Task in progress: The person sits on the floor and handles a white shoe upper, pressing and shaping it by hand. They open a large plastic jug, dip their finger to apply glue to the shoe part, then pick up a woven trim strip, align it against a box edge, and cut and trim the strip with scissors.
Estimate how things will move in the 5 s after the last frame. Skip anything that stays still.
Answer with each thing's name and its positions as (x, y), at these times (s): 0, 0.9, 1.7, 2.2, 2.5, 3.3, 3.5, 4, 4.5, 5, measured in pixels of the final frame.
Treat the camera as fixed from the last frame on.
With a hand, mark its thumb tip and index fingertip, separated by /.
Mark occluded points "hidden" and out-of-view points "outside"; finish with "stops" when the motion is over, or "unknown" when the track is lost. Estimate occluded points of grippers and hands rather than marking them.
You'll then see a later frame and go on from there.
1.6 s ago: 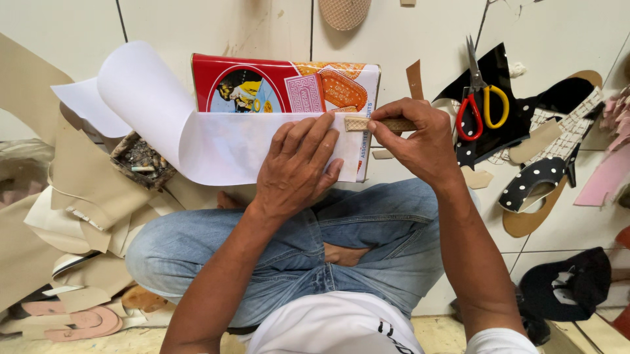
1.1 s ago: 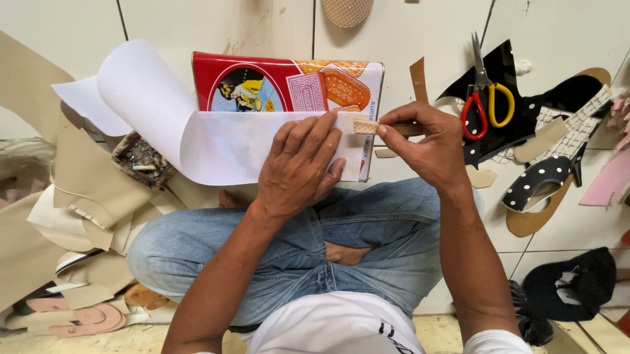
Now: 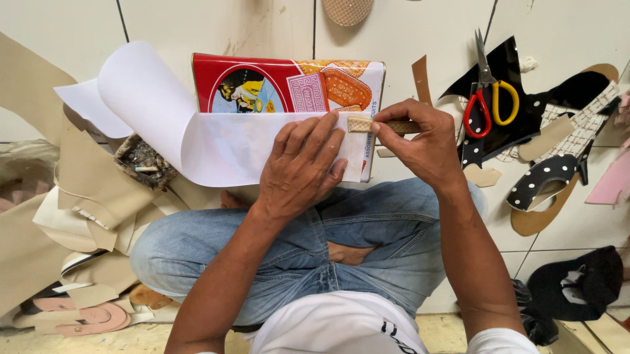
woven beige trim strip: (386, 126) (433, 106) (388, 129) (384, 129) (384, 129) (385, 124) (387, 122) (383, 105) stops
smooth beige strap: outside outside outside outside outside outside outside outside outside (401, 133)
left hand: (341, 160)/(338, 128) (340, 159)/(336, 124) (341, 159)/(336, 126) (341, 161)/(336, 127) (341, 160)/(346, 127) (342, 158)/(348, 122) (336, 155)/(351, 120) (326, 150)/(332, 109) (328, 152)/(317, 125) (331, 150)/(324, 120)
right hand: (375, 127)/(380, 118) (396, 119)/(404, 101) (375, 129)/(381, 121) (372, 129)/(378, 121) (372, 128)/(378, 121) (382, 138)/(362, 125) (386, 136)/(368, 120) (428, 53)/(439, 39) outside (439, 138)/(439, 126)

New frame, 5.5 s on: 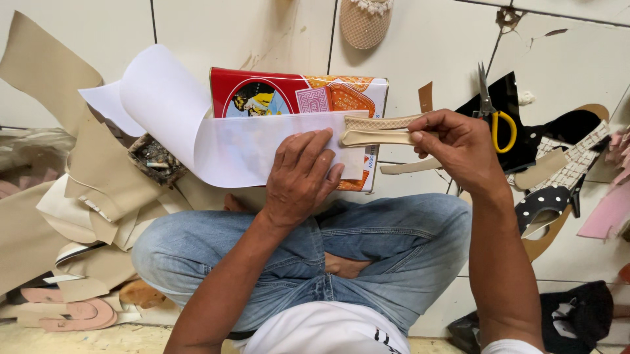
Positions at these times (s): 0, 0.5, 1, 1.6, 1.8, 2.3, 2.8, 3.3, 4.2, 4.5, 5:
woven beige trim strip: (384, 123) (384, 123) (384, 123) (384, 123) (384, 123) (384, 123) (384, 123) (384, 123) (384, 123) (387, 123) (349, 174)
smooth beige strap: (384, 138) (379, 139) (381, 137) (384, 138) (386, 138) (387, 138) (405, 138) (383, 141) (382, 135) (370, 140) (343, 244)
left hand: (339, 166)/(328, 153) (340, 166)/(328, 153) (340, 166)/(329, 154) (340, 166)/(335, 147) (337, 169)/(350, 143) (337, 168)/(350, 141) (340, 166)/(336, 135) (339, 167)/(333, 144) (337, 168)/(350, 141) (340, 165)/(348, 137) (338, 235)/(331, 217)
right hand: (414, 135)/(412, 127) (417, 137)/(415, 129) (418, 138)/(414, 130) (421, 140)/(419, 132) (421, 141)/(420, 134) (417, 142)/(415, 134) (450, 147)/(453, 135) (410, 149)/(411, 137) (404, 157)/(403, 141) (369, 155)/(365, 134) (338, 177)/(338, 153)

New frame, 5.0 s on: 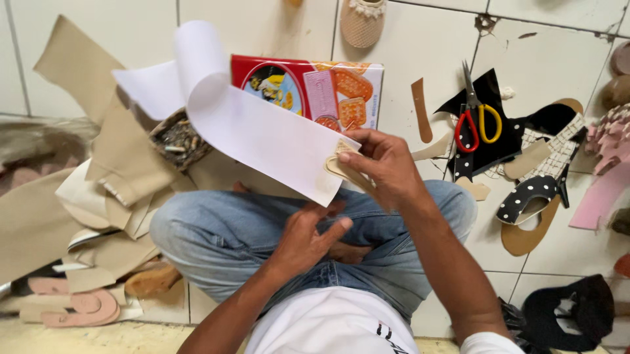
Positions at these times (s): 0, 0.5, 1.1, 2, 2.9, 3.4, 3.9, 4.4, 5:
long white backing sheet: (226, 113) (186, 128) (193, 143) (202, 170) (201, 173) (212, 169) (167, 122) stops
woven beige trim strip: (352, 152) (251, 225) (232, 260) (227, 299) (233, 318) (228, 331) (216, 274) (204, 218) (301, 164)
smooth beige strap: (352, 175) (233, 244) (206, 258) (199, 294) (198, 330) (190, 346) (224, 308) (219, 208) (343, 158)
scissors with red and yellow handles: (472, 104) (471, 106) (438, 162) (293, 257) (289, 262) (280, 270) (258, 269) (327, 235) (391, 243)
small white offcut: hidden hidden hidden hidden hidden hidden hidden (237, 280) (432, 250)
left hand: (342, 219)/(335, 204) (225, 199)/(232, 181) (230, 244)/(235, 227) (219, 292)/(229, 267) (207, 308)/(172, 254) (205, 326)/(153, 242) (219, 313)/(138, 258) (272, 264)/(264, 231) (358, 230)/(363, 214)
right hand: (342, 157)/(341, 137) (442, 114)/(456, 105) (417, 169)/(420, 165) (301, 300)/(316, 262) (297, 301)/(309, 266) (282, 310)/(298, 270) (255, 295)/(263, 281) (309, 262)/(308, 240) (396, 287)/(368, 230)

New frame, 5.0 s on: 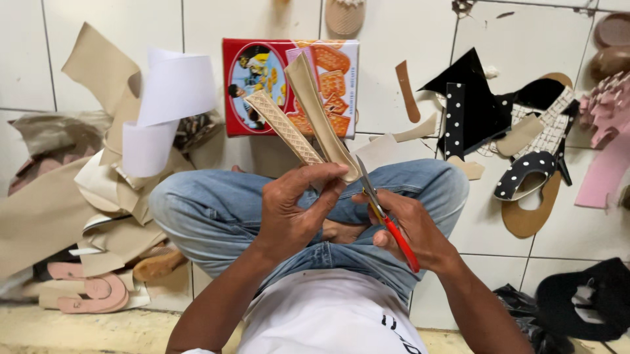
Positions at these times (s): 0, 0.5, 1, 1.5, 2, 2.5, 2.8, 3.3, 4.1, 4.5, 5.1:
woven beige trim strip: (285, 130) (357, 104) (351, 167) (347, 164) (344, 161) (341, 158) (358, 165) (332, 147) (334, 151) (345, 159) (364, 232)
smooth beige strap: (320, 116) (381, 105) (357, 149) (341, 161) (330, 169) (353, 172) (378, 165) (353, 137) (350, 136) (341, 149) (330, 166)
scissors with red and yellow handles: (376, 205) (425, 185) (450, 163) (410, 179) (422, 193) (393, 197) (420, 189) (384, 244) (377, 236) (395, 229) (400, 209)
small white offcut: (378, 153) (451, 131) (522, 110) (409, 103) stops
left hand: (340, 189)/(341, 169) (388, 172)/(385, 126) (361, 193)/(355, 155) (353, 210)/(352, 196) (321, 173)/(310, 167) (343, 182)/(343, 171) (353, 206)/(353, 208) (351, 199)/(352, 196) (354, 203)/(354, 202) (353, 207)/(351, 202) (353, 218)/(350, 218)
right hand: (378, 241)/(359, 202) (414, 205)/(396, 194) (393, 180)/(396, 168) (377, 201)/(386, 192) (442, 202)/(389, 212) (360, 220)/(364, 212) (376, 212)/(387, 198) (391, 277)/(366, 245) (376, 274)/(365, 250) (376, 251)/(376, 237) (363, 226)/(365, 219)

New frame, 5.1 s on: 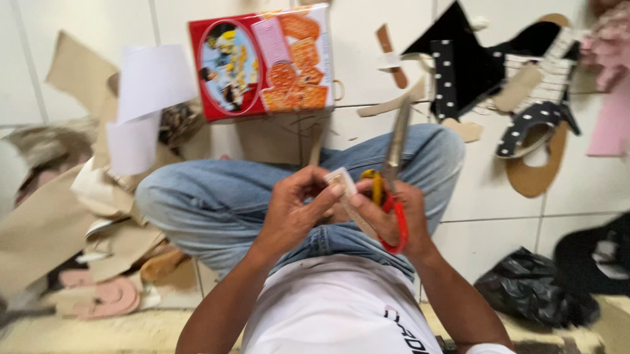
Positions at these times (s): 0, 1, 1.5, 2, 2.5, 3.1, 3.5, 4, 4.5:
woven beige trim strip: (354, 205) (345, 187) (346, 188) (350, 188) (325, 196) (329, 194) (329, 193) (344, 203) (338, 214)
scissors with red and yellow handles: (390, 177) (368, 214) (363, 209) (366, 207) (392, 205) (390, 206) (391, 206) (395, 183) (394, 155)
left hand: (339, 190)/(337, 191) (330, 171)/(328, 174) (335, 172)/(335, 175) (340, 174)/(340, 178) (332, 188)/(342, 176) (328, 195)/(338, 179) (331, 193)/(339, 178) (343, 199)/(349, 191) (349, 209)/(351, 209)
right hand: (353, 198)/(356, 192) (368, 239)/(350, 212) (357, 238)/(344, 203) (357, 237)/(357, 222) (400, 238)/(383, 216) (396, 250)/(383, 215) (397, 249)/(387, 219) (379, 211)/(378, 203) (368, 190)/(364, 196)

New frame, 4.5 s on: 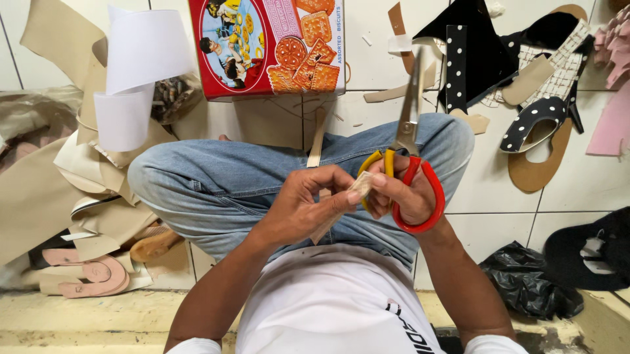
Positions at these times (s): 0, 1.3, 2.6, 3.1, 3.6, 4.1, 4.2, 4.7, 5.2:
woven beige trim strip: (345, 202) (347, 175) (357, 201) (350, 181) (336, 176) (335, 163) (339, 164) (342, 177) (340, 172)
scissors with red and yellow handles: (406, 143) (383, 160) (367, 203) (414, 172) (404, 174) (412, 160) (400, 156) (388, 172) (395, 159)
left hand: (358, 197)/(359, 197) (337, 166)/(340, 160) (328, 165)/(331, 163) (318, 159)/(327, 158) (313, 160)/(323, 163) (309, 155)/(322, 134) (315, 166)/(325, 139) (332, 165)/(332, 151) (320, 152)/(332, 137)
right hand: (377, 178)/(371, 184) (352, 191)/(354, 187) (350, 218)/(349, 212) (376, 203)/(374, 198) (369, 203)/(368, 197) (377, 193)/(371, 194) (382, 190)/(373, 196) (373, 194)/(354, 186) (365, 202)/(356, 195)

